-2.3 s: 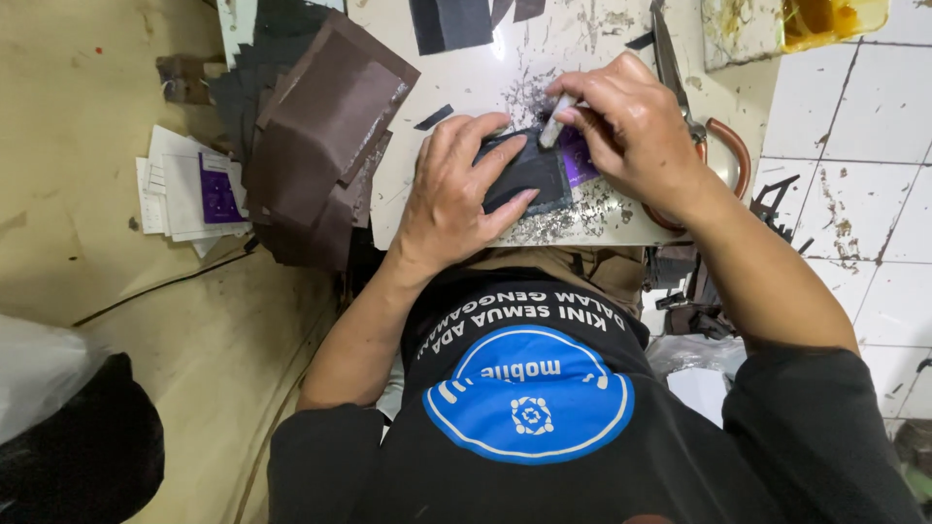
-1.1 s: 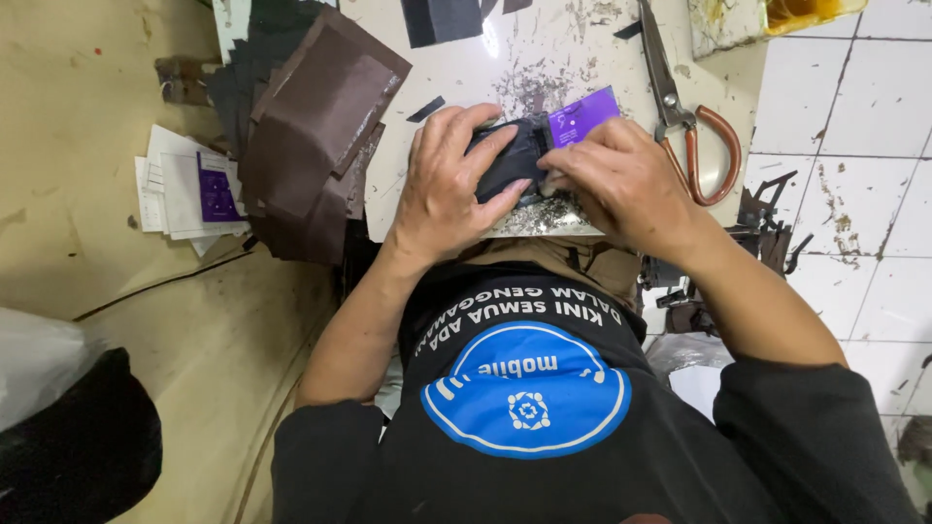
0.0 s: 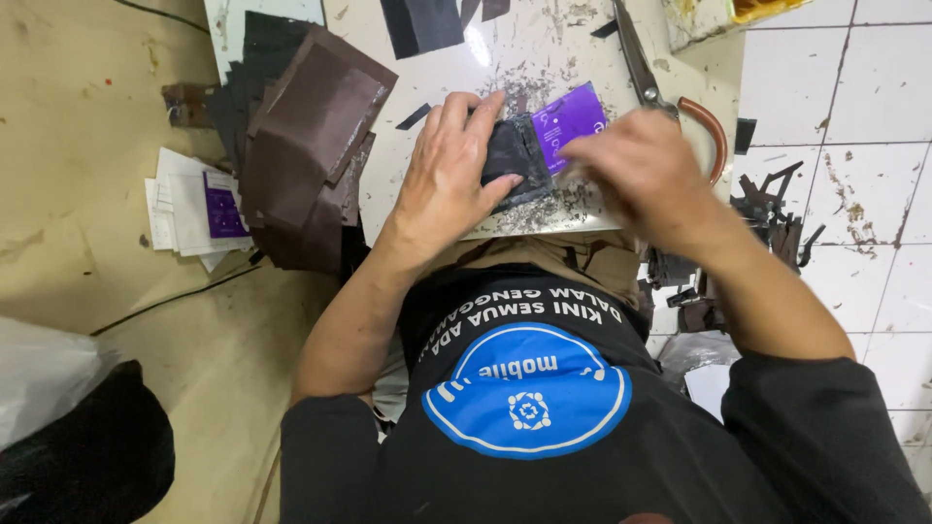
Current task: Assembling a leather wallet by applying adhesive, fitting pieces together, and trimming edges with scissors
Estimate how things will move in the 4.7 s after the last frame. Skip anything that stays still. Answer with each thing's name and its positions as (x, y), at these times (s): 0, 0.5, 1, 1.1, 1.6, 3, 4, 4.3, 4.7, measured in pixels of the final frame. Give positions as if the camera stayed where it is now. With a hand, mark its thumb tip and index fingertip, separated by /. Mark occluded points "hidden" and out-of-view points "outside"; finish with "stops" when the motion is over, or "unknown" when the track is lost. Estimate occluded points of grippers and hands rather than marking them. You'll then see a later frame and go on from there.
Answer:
black leather wallet panel: (514, 163) (502, 160) (517, 152) (516, 147) (512, 159) (512, 159) (512, 159) (515, 154) (482, 112)
purple plastic card: (569, 124) (518, 52) (497, 50) (497, 45) (495, 55) (495, 55) (495, 55) (492, 58) (423, 16)
white glue applicator stick: (571, 175) outside outside (732, 62) (556, 89) (478, 124) (556, 195) (607, 189) outside
left hand: (516, 180)/(497, 91) (493, 144)/(486, 121) (508, 160)/(460, 97) (496, 162)/(450, 98) (477, 146)/(454, 72) (447, 126)/(435, 61) (457, 127)/(437, 63) (476, 132)/(447, 63) (481, 116)/(376, 44)
right hand: (589, 158)/(567, 150) outside outside (742, 40)/(736, 14) (563, 83)/(560, 64) (477, 116)/(475, 113) (556, 194)/(551, 175) (627, 185)/(615, 169) outside

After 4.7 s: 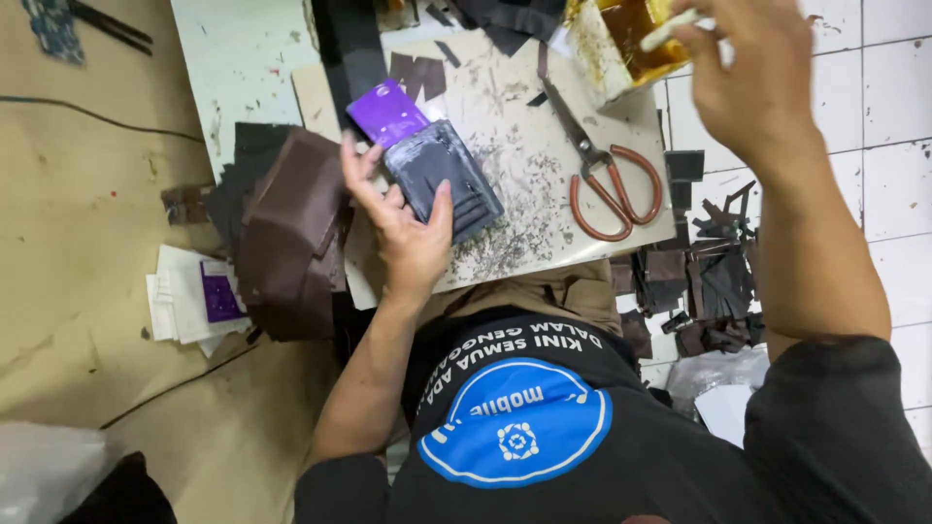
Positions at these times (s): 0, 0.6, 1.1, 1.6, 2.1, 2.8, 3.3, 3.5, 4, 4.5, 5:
black leather wallet panel: (444, 182) (442, 174) (446, 173) (442, 199) (441, 204) (448, 208) (463, 202) (477, 213) stops
purple plastic card: (386, 114) (385, 111) (390, 114) (354, 224) (361, 232) (369, 235) (375, 226) (395, 236) (405, 253) stops
white glue applicator stick: (670, 29) (680, 17) (626, 182) (536, 172) (494, 164) (496, 229) (638, 120) (616, 113) (593, 119) (598, 154) (593, 175)
left hand: (444, 185)/(348, 141) (446, 192)/(322, 168) (449, 189)/(418, 159) (450, 217)/(429, 201) (443, 216)/(432, 202) (441, 222)/(436, 206) (460, 221)/(459, 215) (469, 241)/(459, 278) (479, 214)/(489, 187) (484, 35)/outside (529, 23)/(546, 4)
right hand: (683, 22)/(678, 17) (687, 6)/(699, 7) (636, 181)/(635, 151) (543, 169)/(539, 157) (493, 160)/(487, 148) (497, 224)/(489, 212) (644, 118)/(655, 108) (620, 126)/(635, 110) (600, 127)/(608, 109) (612, 172)/(609, 148) (594, 193)/(608, 174)

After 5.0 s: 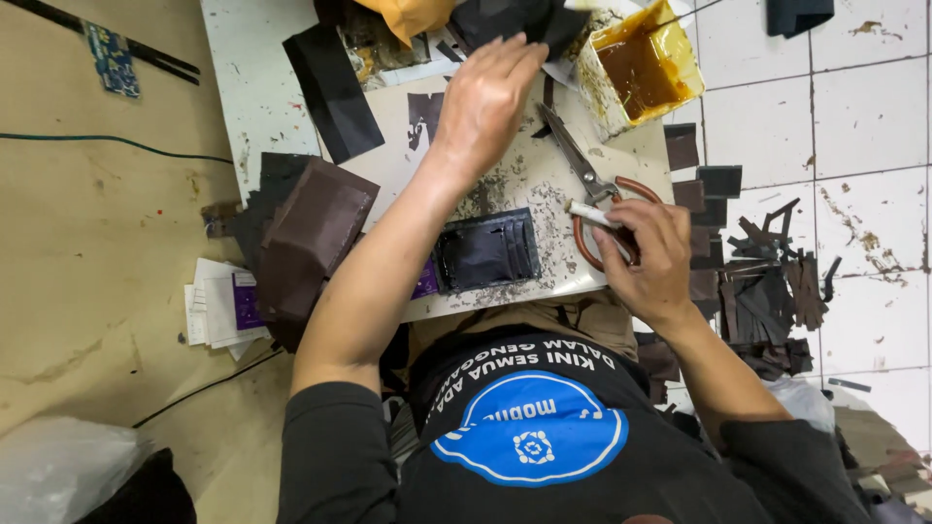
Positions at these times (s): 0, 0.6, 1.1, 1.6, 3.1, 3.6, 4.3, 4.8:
black rectangular lining piece: (521, 29) (473, 280) (434, 242) (425, 212) (421, 211) (418, 214) (441, 213) (445, 229)
left hand: (531, 72)/(546, 54) (467, 295)/(474, 279) (441, 270)/(434, 278) (439, 252)/(431, 265) (430, 256)/(413, 259) (459, 285)/(442, 246) (462, 289)/(445, 248) (562, 340)/(543, 254)
right hand: (594, 232)/(608, 215) (536, 293)/(560, 245) (520, 260)/(540, 245) (508, 243)/(505, 232) (511, 246)/(507, 230) (511, 247)/(513, 227) (507, 280)/(511, 220) (539, 229)/(517, 189)

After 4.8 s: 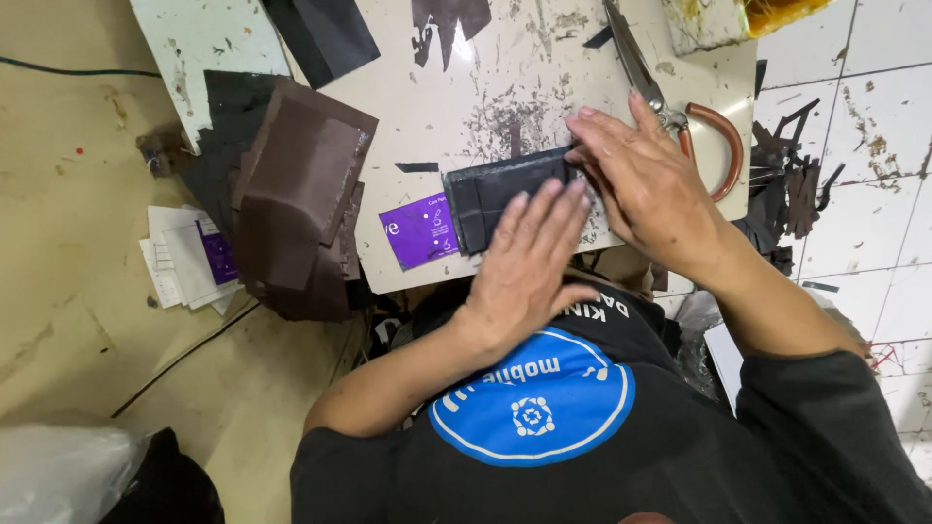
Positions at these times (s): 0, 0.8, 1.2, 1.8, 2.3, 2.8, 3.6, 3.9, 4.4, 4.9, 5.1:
black leather wallet panel: (502, 196) (502, 196) (502, 196) (502, 196) (502, 196) (502, 196) (514, 187) (551, 283) (562, 284) (581, 274) (548, 205)
purple plastic card: (419, 231) (419, 231) (419, 231) (419, 231) (419, 231) (434, 226) (288, 176) stops
white glue applicator stick: (658, 164) (658, 164) (658, 164) (658, 164) (658, 164) (658, 164) (658, 164) (658, 164) (656, 157) (683, 143) (656, 165)
black rectangular lining piece: (507, 201) (433, 269) (433, 269) hidden hidden hidden hidden hidden hidden hidden hidden
left hand: (607, 299)/(592, 201) (439, 229)/(439, 186) (428, 228)/(439, 169) (420, 275)/(404, 251) (410, 272)/(382, 239) (443, 247)/(416, 198) (445, 220)/(374, 153) (465, 159)/(456, 124) (559, 263)/(557, 243) (531, 260)/(536, 254) (506, 188)/(507, 156)
right hand: (593, 171)/(574, 121) (539, 175)/(564, 113) (451, 260)/(450, 179) (426, 231)/(423, 118) (418, 205)/(407, 100) (496, 211)/(482, 90) (533, 229)/(518, 184) (661, 173)/(687, 126) (651, 181)/(674, 156) (682, 171)/(698, 150) (665, 182)/(674, 152)

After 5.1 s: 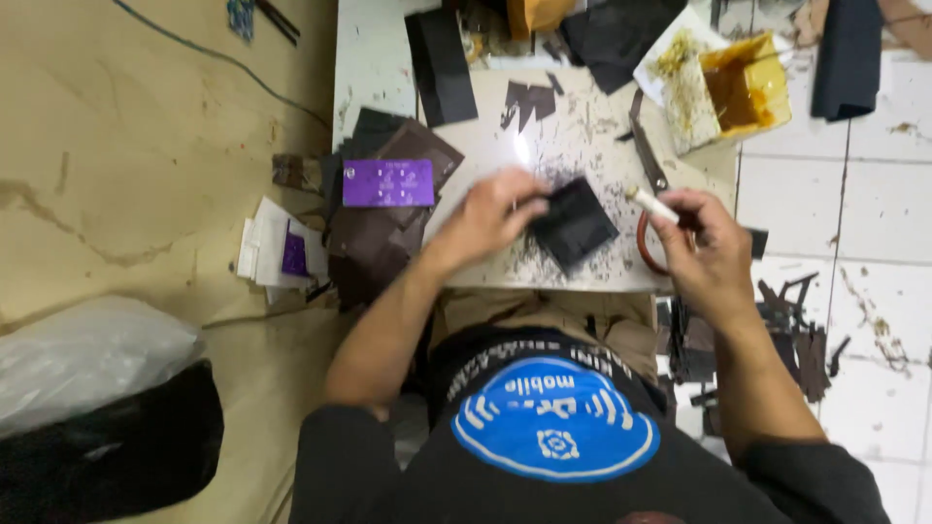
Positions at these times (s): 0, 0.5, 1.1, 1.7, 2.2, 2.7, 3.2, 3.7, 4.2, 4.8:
black leather wallet panel: (572, 224) (563, 199) (563, 199) (563, 199) (561, 210) (550, 219) (528, 220) stops
white glue applicator stick: (654, 205) (677, 199) (726, 192) (777, 81) (736, 80) (736, 153) (587, 173) (560, 169) (562, 214) (569, 215)
long black fabric strip: (441, 67) (446, 45) (584, 18) (575, 21) (518, 62) stops
left hand: (544, 204)/(549, 182) (439, 65)/(420, 20) (550, 36)/outside (535, 72)/(535, 71) (548, 201)/(517, 167) (536, 198)/(532, 171) (532, 203)/(518, 171) (534, 201)/(518, 168) (533, 204)/(518, 174) (533, 205)/(517, 176)
right hand: (659, 213)/(666, 194) (679, 204)/(691, 192) (732, 198)/(738, 179) (783, 75)/(790, 56) (754, 68)/(744, 48) (752, 131)/(734, 118) (592, 167)/(587, 153) (557, 162)/(559, 149) (564, 200)/(564, 192) (569, 210)/(565, 202)

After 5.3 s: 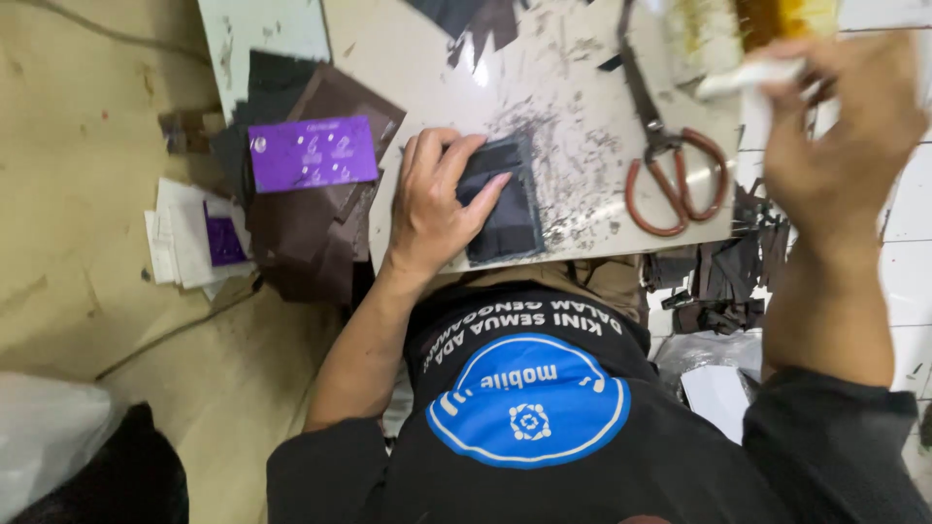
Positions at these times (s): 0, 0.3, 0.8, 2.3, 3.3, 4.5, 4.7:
black leather wallet panel: (499, 201) (517, 216) (507, 169) stops
white glue applicator stick: (748, 79) outside outside (556, 188) (556, 203) (533, 105) (565, 83)
left hand: (504, 174)/(482, 141) (498, 173)/(487, 127) (505, 152)/(478, 98) (519, 170)/(487, 117) (519, 171)/(489, 121) (519, 171)/(491, 116) (517, 174)/(490, 112)
right hand: (763, 75)/(755, 69) outside (806, 2)/(831, 25) (565, 179)/(552, 176) (555, 212)/(552, 191) (524, 99)/(530, 80) (555, 80)/(559, 61)

